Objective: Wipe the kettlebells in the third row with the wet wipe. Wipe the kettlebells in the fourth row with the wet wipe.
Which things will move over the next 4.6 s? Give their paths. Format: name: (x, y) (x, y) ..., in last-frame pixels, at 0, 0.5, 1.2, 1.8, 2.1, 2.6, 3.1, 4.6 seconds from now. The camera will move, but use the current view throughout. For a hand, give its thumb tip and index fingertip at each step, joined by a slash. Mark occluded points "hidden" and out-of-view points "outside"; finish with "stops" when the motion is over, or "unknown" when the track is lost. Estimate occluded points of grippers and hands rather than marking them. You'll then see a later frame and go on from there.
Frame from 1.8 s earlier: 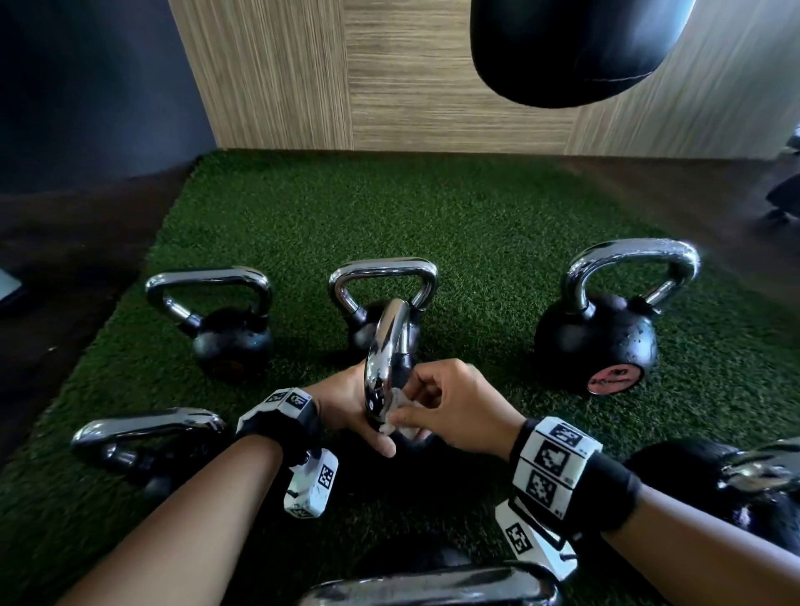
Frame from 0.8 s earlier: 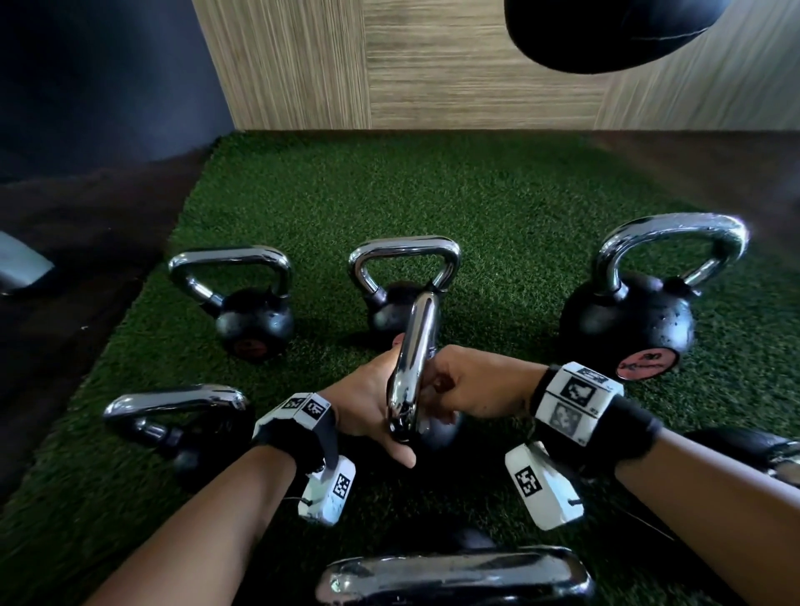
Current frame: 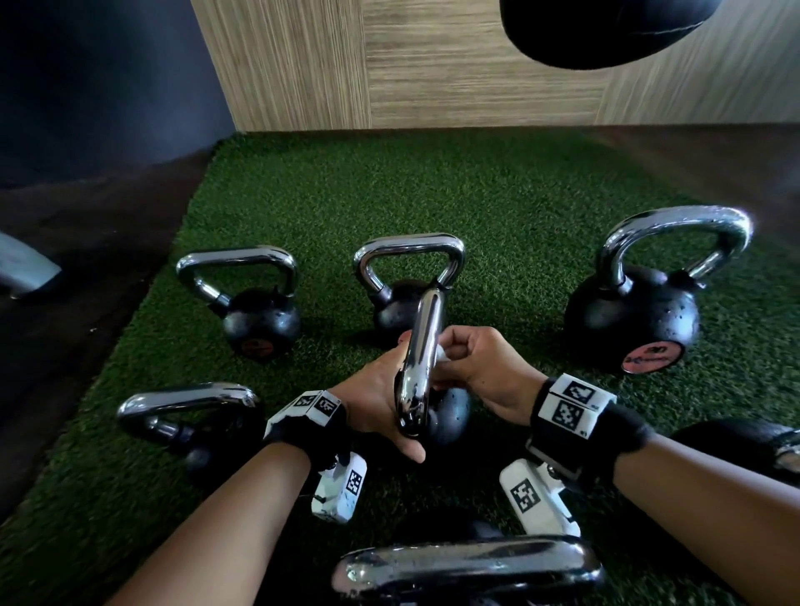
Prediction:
white wet wipe: (440, 362) (446, 319) (449, 319) (451, 320) (479, 335) (485, 364) (511, 381) (505, 592)
small black kettlebell with chrome handle: (425, 377) (424, 377) (428, 379) (431, 389) (424, 407) (454, 426) (410, 479) (410, 479)
medium black kettlebell with chrome handle: (460, 565) (460, 565) (460, 565) (460, 565) (460, 565) (460, 565) (460, 565) (452, 591)
left hand: (424, 456)/(444, 360) (424, 458)/(435, 354) (423, 462)/(431, 355) (435, 411)/(414, 372) (367, 387)/(421, 325) (365, 372)/(399, 329) (335, 402)/(393, 305) outside/(413, 519)
right hand: (421, 374)/(428, 356) (436, 324)/(444, 318) (430, 337)/(438, 354) (444, 304)/(417, 294) (473, 332)/(480, 339) (496, 345)/(500, 357) (501, 371)/(518, 366) (524, 592)/(490, 546)

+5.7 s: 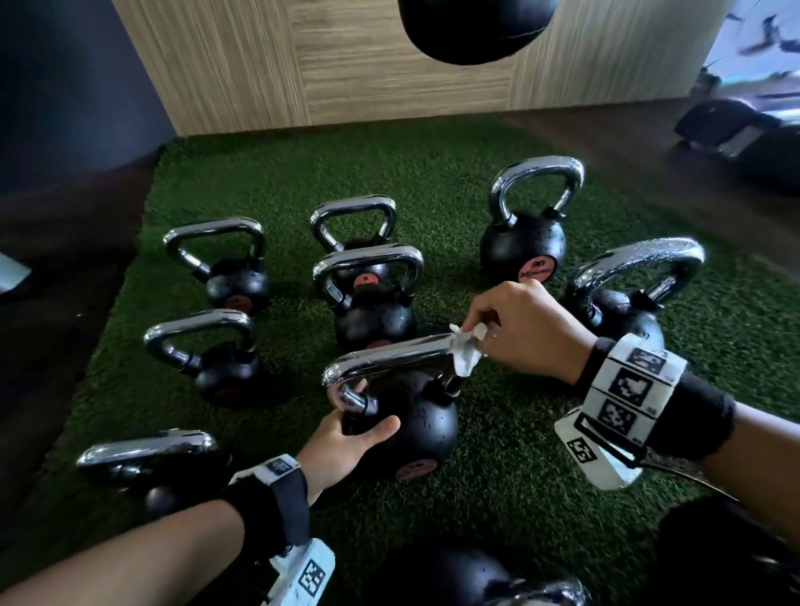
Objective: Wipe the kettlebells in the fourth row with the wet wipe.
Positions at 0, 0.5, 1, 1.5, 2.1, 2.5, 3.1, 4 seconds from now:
white wet wipe: (465, 349) (474, 371) (473, 334) (371, 326) (399, 347) (377, 353) (329, 413) (374, 367)
left hand: (397, 421)/(370, 381) (396, 421)/(377, 398) (297, 361)/(313, 340) (353, 297)/(378, 296) (396, 347)/(399, 326) (369, 362)/(381, 352) (317, 399)/(329, 388) (378, 352)/(366, 369)
right hand: (481, 336)/(465, 337) (487, 369)/(474, 369) (484, 335)/(469, 327) (368, 315)/(391, 276) (474, 383)/(453, 361) (426, 412)/(430, 380) (428, 412)/(431, 381) (456, 456)/(435, 435)

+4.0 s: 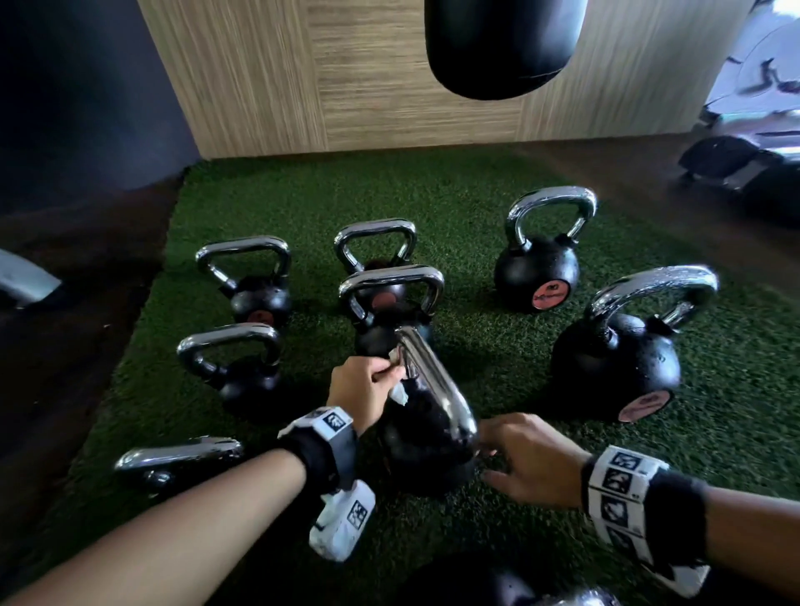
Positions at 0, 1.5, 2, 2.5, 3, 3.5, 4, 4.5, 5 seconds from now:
white wet wipe: (398, 382) (423, 335) (408, 404) (401, 466) (398, 464) (383, 349) (434, 291) (449, 373) (448, 340)
left hand: (402, 368)/(389, 385) (420, 344)/(424, 327) (406, 408)/(409, 399) (404, 455)/(404, 442) (394, 450)/(402, 441) (370, 355)/(372, 343) (375, 388)/(393, 349) (433, 497)/(434, 376) (439, 477)/(430, 376)
right hand: (480, 472)/(459, 451) (416, 426)/(437, 367) (415, 425)/(438, 367) (415, 425)/(440, 368) (423, 428)/(438, 391) (387, 377)/(383, 339) (438, 297)/(443, 282) (444, 379)/(449, 371) (441, 345)/(450, 339)

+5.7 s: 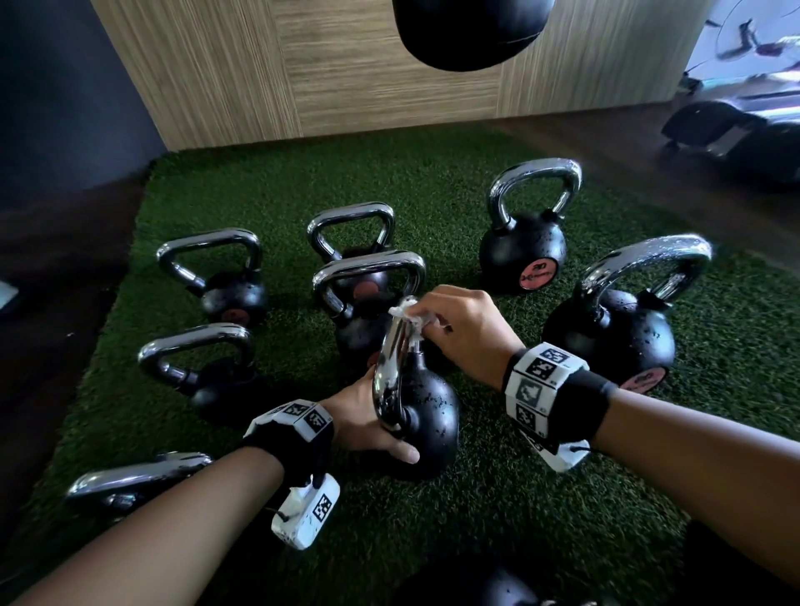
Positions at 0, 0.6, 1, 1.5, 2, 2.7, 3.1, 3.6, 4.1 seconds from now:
white wet wipe: (408, 312) (390, 357) (385, 402) (405, 441) (405, 431) (422, 366) (430, 335) (433, 337) (436, 339)
left hand: (417, 457)/(416, 376) (410, 454)/(415, 381) (405, 454)/(417, 423) (407, 482)/(437, 394) (405, 485)/(426, 403) (413, 483)/(426, 370) (413, 481)/(420, 366) (411, 480)/(419, 375) (401, 485)/(414, 378)
right hand: (429, 321)/(414, 309) (399, 372)/(407, 354) (392, 411)/(407, 393) (409, 439)/(391, 427) (398, 439)/(382, 435) (397, 383)/(411, 374) (421, 351)/(431, 351) (425, 352)/(426, 356) (430, 339)/(435, 327)

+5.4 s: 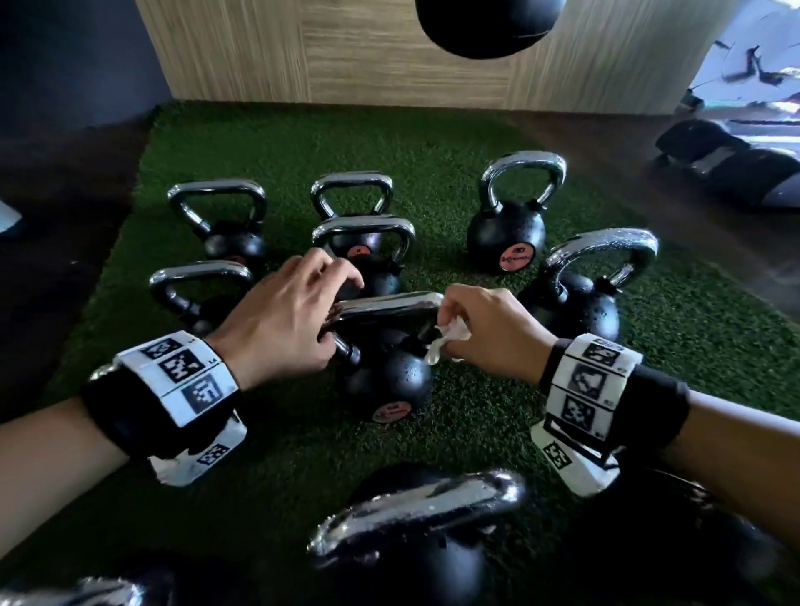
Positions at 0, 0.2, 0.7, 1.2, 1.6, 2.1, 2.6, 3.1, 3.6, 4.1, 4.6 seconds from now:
white wet wipe: (448, 337) (449, 361) (487, 437) (459, 498) (482, 500) (528, 493) (526, 498) (514, 520) outside (504, 577) (396, 528)
large black kettlebell with chrome handle: (415, 537) (415, 537) (415, 537) (419, 551) (417, 556) (416, 565) (424, 580) (439, 595) outside outside outside
left hand: (329, 339)/(357, 288) (315, 376)/(353, 348) outside/(308, 524) (405, 589)/(375, 527) (407, 563)/(400, 502) (406, 567)/(394, 508) (407, 568)/(388, 490) (414, 580)/(379, 553) outside/(511, 602) (497, 602)/(484, 527) (398, 548)/(391, 488)
right hand: (440, 345)/(446, 319) (442, 373)/(434, 354) (489, 454)/(472, 426) (461, 502)/(433, 475) (473, 504)/(451, 487) (529, 502)/(518, 481) (531, 502)/(519, 479) (507, 538)/(511, 514) outside (529, 581)/(548, 472) (450, 551)/(454, 492)

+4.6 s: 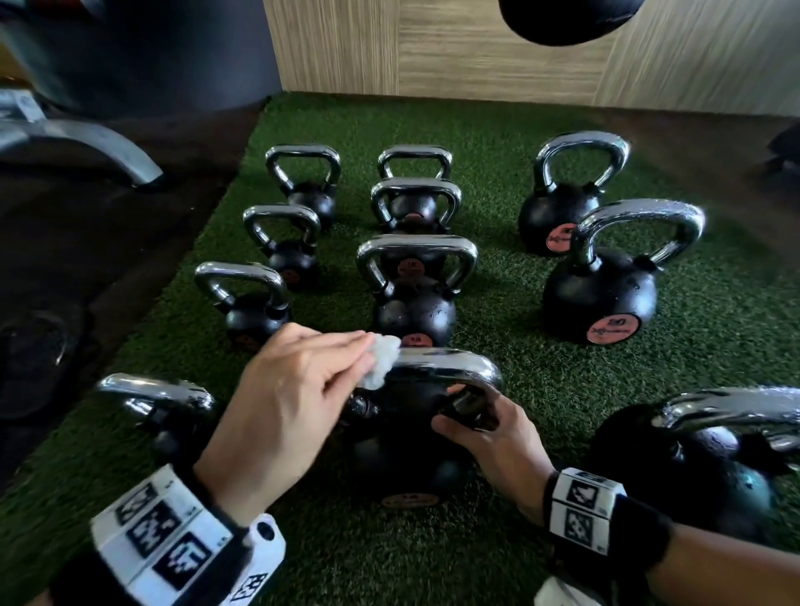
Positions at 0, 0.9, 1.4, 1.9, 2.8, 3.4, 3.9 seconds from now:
white wet wipe: (381, 359) (338, 423) hidden hidden (403, 313) (377, 370) (355, 460)
large black kettlebell with chrome handle: (415, 427) (407, 426) (411, 429) (397, 416) (400, 409) stops
left hand: (379, 368)/(383, 335) (332, 427)/(337, 404) (350, 406)/(352, 397) (404, 360)/(403, 381) (399, 324)/(414, 303) (374, 369)/(382, 361) (357, 462)/(372, 445)
right hand: (432, 426)/(448, 392) (435, 431)/(454, 396) (462, 458)/(475, 438) (415, 439)/(408, 413) (395, 423)/(433, 367) stops

